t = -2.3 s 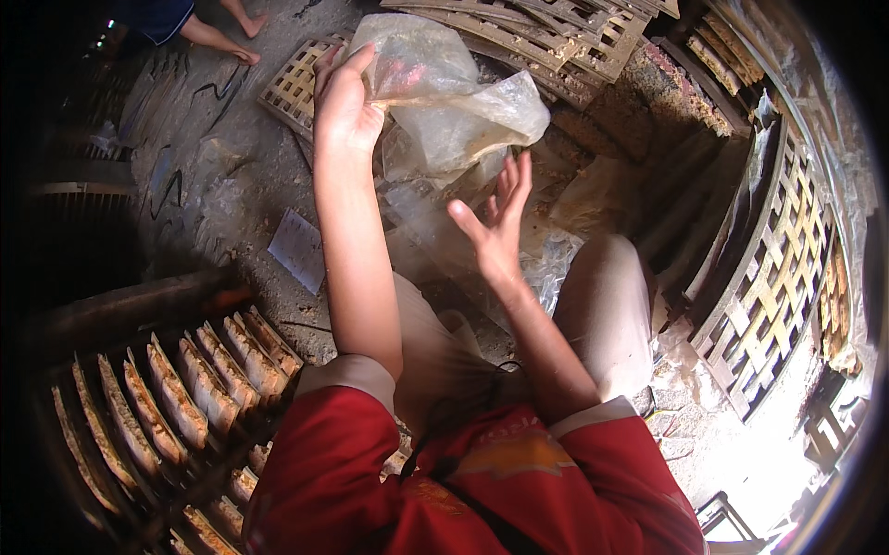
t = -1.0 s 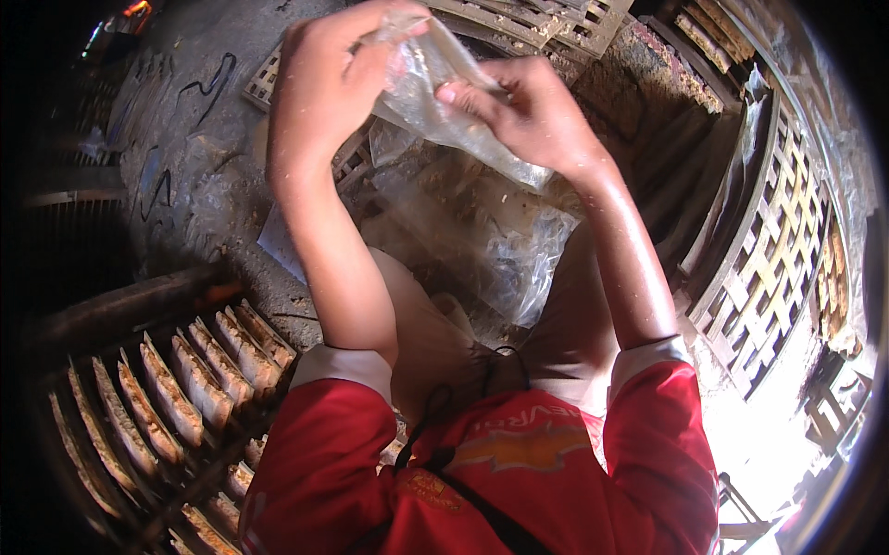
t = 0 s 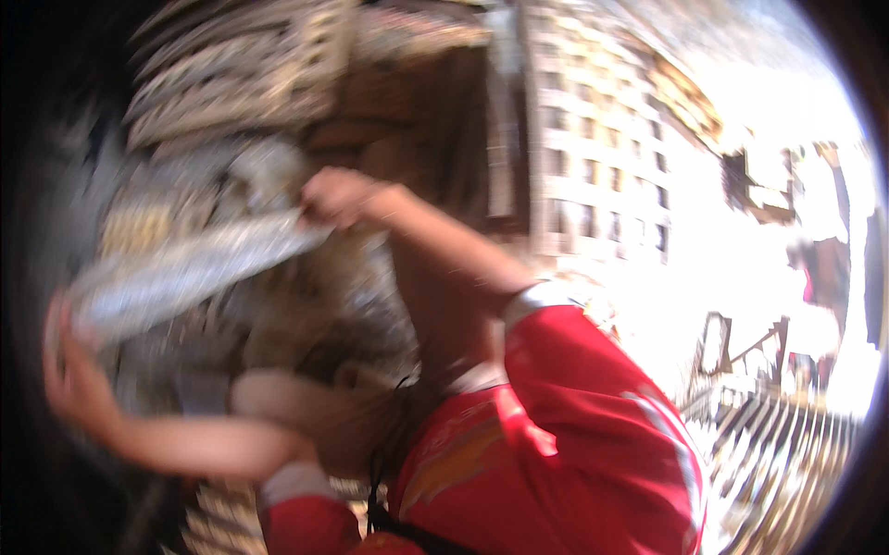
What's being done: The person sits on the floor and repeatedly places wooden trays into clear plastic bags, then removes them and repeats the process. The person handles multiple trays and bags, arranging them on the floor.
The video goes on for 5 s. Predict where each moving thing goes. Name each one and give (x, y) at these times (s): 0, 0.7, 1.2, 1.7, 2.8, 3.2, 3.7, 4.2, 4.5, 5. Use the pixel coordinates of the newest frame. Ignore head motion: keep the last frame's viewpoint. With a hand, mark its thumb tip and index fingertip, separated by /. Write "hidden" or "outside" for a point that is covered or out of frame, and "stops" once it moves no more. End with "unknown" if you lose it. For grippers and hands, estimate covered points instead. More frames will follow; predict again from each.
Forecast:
clear plastic sheet: (195, 275) (189, 236) (166, 241) (223, 254) (215, 224) (218, 217) (223, 205) (214, 205) (192, 222) (185, 163)
right hand: (319, 215)/(309, 211) (315, 180)/(306, 156) (323, 180)/(327, 172) (306, 194)/(319, 189) (231, 181)/(232, 164) (231, 175)/(231, 163) (262, 154)/(258, 134) (309, 144)/(311, 131) (349, 136)/(353, 131) (274, 52)/(264, 14)

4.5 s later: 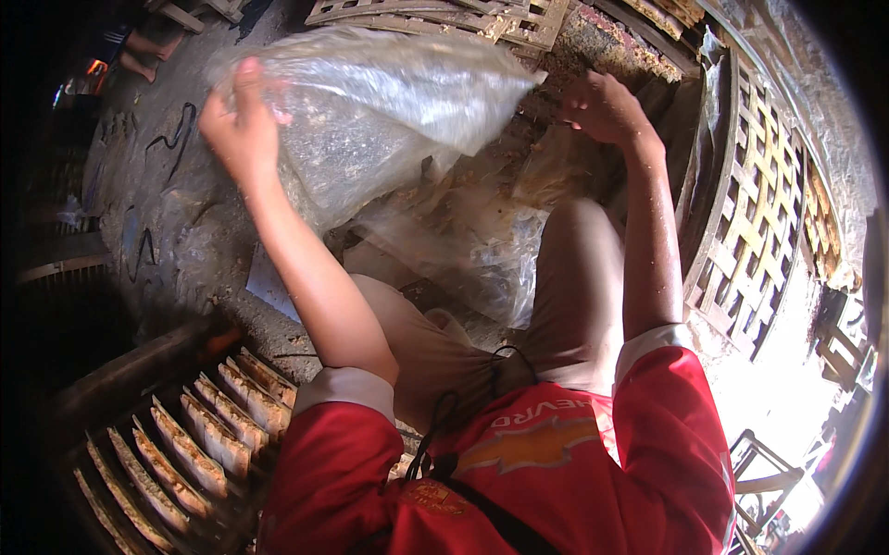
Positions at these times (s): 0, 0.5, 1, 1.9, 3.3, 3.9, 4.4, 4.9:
clear plastic sheet: (375, 111) (400, 53) (702, 8) (764, 233) (757, 232) (742, 220) (724, 233) (723, 227)
left hand: (257, 59)/(266, 65) outside unknown
right hand: (552, 108)/(554, 105) outside unknown

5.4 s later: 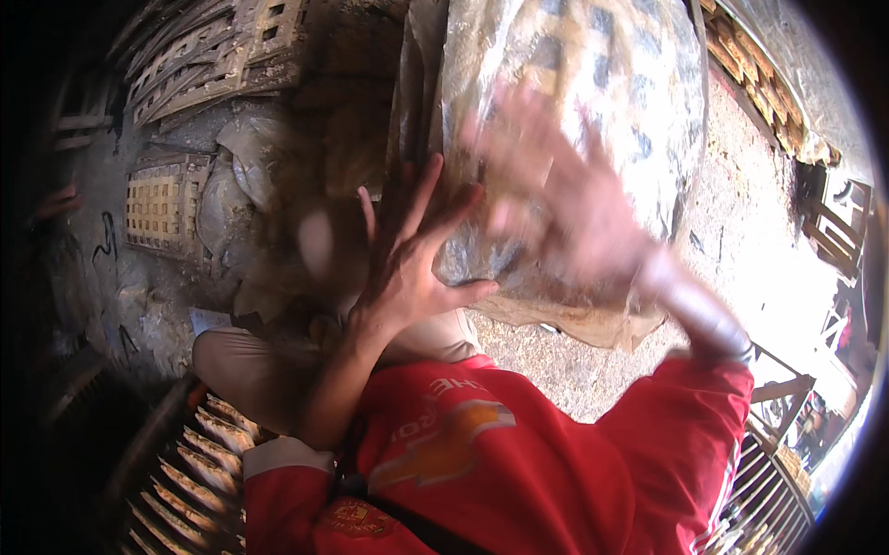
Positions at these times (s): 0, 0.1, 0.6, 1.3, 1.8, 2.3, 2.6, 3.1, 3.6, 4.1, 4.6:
clear plastic sheet: (576, 125) (571, 141) (568, 132) (554, 123) (554, 123) (554, 123) (554, 123) (554, 123) (554, 123) (554, 123) hidden
woven bamboo tray: (164, 208) (164, 208) (164, 208) (164, 208) (174, 192) (175, 186) (154, 208) (121, 267) (75, 257) (518, 4) (615, 100)
left hand: (485, 288)/(473, 186) (491, 290)/(476, 181) (492, 296)/(475, 181) (262, 218)/(217, 152) (184, 231)/(192, 232) (194, 227)/(192, 238) (152, 260)/(155, 256) (169, 366)/(151, 348) (179, 413)/(150, 375) (189, 215)/(202, 176) (343, 217)/(339, 197)
right hand: (504, 180)/(493, 101) (502, 272)/(493, 200) (644, 266)/(670, 236) (728, 297)/(734, 285) (241, 215)/(241, 206) (252, 223)/(208, 179) (280, 231)/(233, 180) (185, 251)/(161, 185) (99, 254)/(125, 213) (802, 232)/(738, 260) (706, 229)/(699, 257)

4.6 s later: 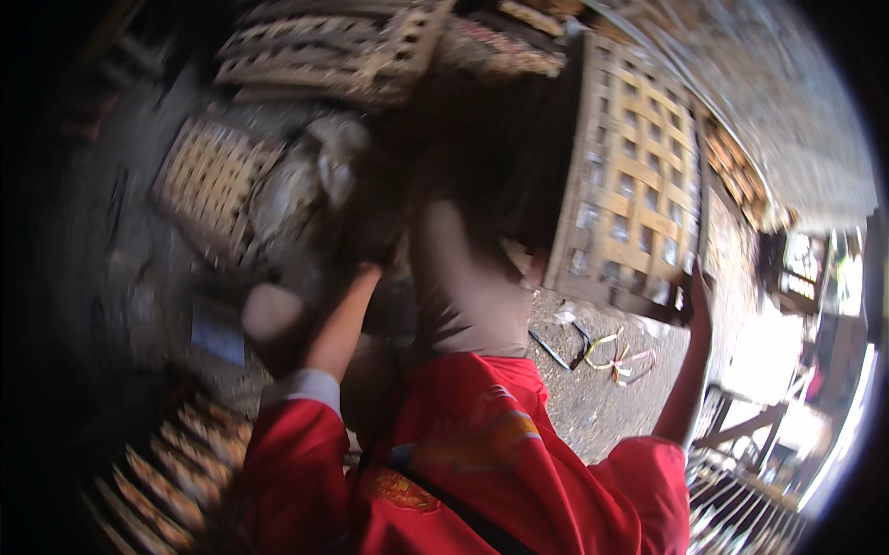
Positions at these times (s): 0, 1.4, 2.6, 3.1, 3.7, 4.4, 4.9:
clear plastic sheet: hidden (252, 162) (308, 195) (294, 192) (271, 217) (249, 199) (247, 210)
left hand: (398, 243)/(397, 224) (224, 74)/(224, 62) (282, 139)/(278, 133) (235, 144)/(234, 137) (170, 160)/(169, 161) (157, 173)/(151, 166) (251, 147)/(241, 133)
right hand: (695, 257)/(690, 279) (249, 79)/(266, 52) (325, 177)/(335, 161) (337, 182)/(346, 167) (412, 210)/(407, 204) (366, 200)/(367, 196) (324, 132)/(311, 67)

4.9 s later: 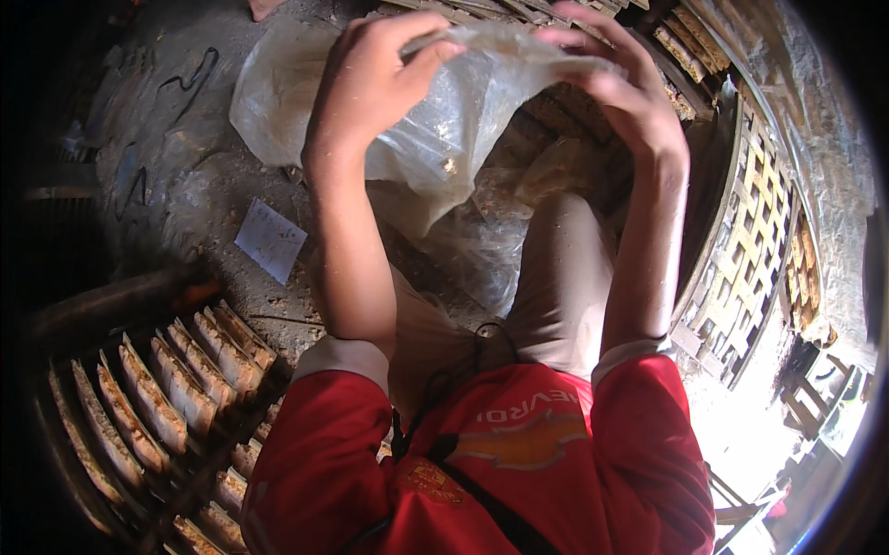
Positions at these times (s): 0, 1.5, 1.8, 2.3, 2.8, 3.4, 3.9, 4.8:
clear plastic sheet: (424, 118) (353, 141) (331, 129) (355, 110) (487, 98) (417, 109) (398, 112) (414, 70)
left hand: (462, 51)/(451, 32) (252, 36)/(248, 38) (200, 55)/(214, 56) (179, 83)/(188, 93) (300, 125)/(308, 118) (293, 31)/(304, 41) (313, 12)/(332, 38) (321, 11)/(340, 48)
right hand: (586, 84)/(558, 11) (452, 163)/(456, 149) (450, 186)/(463, 138) (575, 123)/(568, 111) (589, 147)/(588, 135) (612, 52)/(653, 21) (392, 180)/(392, 134) (493, 88)/(553, 31)

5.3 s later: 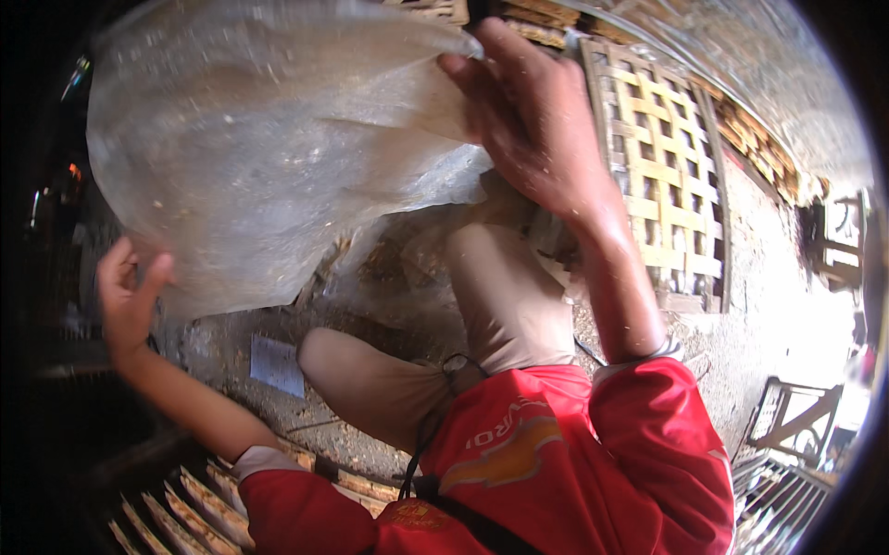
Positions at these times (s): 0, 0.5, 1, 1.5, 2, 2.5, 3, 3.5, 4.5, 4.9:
clear plastic sheet: (278, 146) (646, 98) (657, 183) (632, 198) (663, 193) (651, 179) (660, 176) (620, 175) stops
woven bamboo tray: (268, 221) (268, 221) (268, 221) (268, 221) (268, 221) (268, 221) (268, 221) (268, 221) (257, 228) (221, 248)

